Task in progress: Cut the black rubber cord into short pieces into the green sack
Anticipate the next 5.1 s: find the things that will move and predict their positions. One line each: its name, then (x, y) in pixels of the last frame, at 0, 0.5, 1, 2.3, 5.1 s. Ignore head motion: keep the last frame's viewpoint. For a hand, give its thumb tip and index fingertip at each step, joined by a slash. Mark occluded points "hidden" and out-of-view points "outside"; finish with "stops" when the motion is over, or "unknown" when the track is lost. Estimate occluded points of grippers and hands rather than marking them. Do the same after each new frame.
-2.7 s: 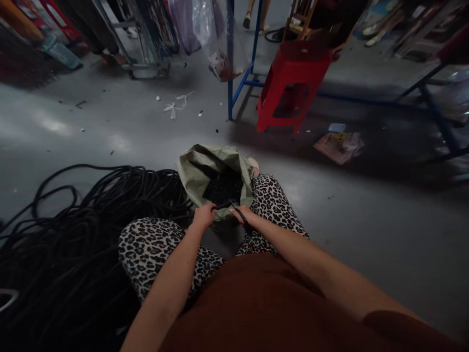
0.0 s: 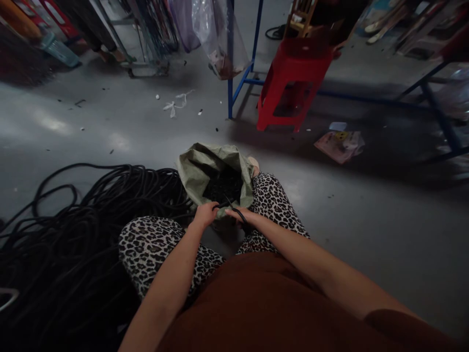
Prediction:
black-handled scissors: (234, 210) (234, 209) (236, 212) (227, 210) (214, 213)
long black rubber cord: (218, 205) (218, 206) (218, 206) (212, 198) hidden
left hand: (218, 209)/(219, 205) (218, 209)/(219, 205) (217, 210)/(219, 206) (222, 198)/(221, 202) unknown
right hand: (226, 211)/(231, 218) (229, 210)/(233, 219) (229, 213)/(234, 221) (220, 211)/(226, 207) (239, 220)/(232, 221)

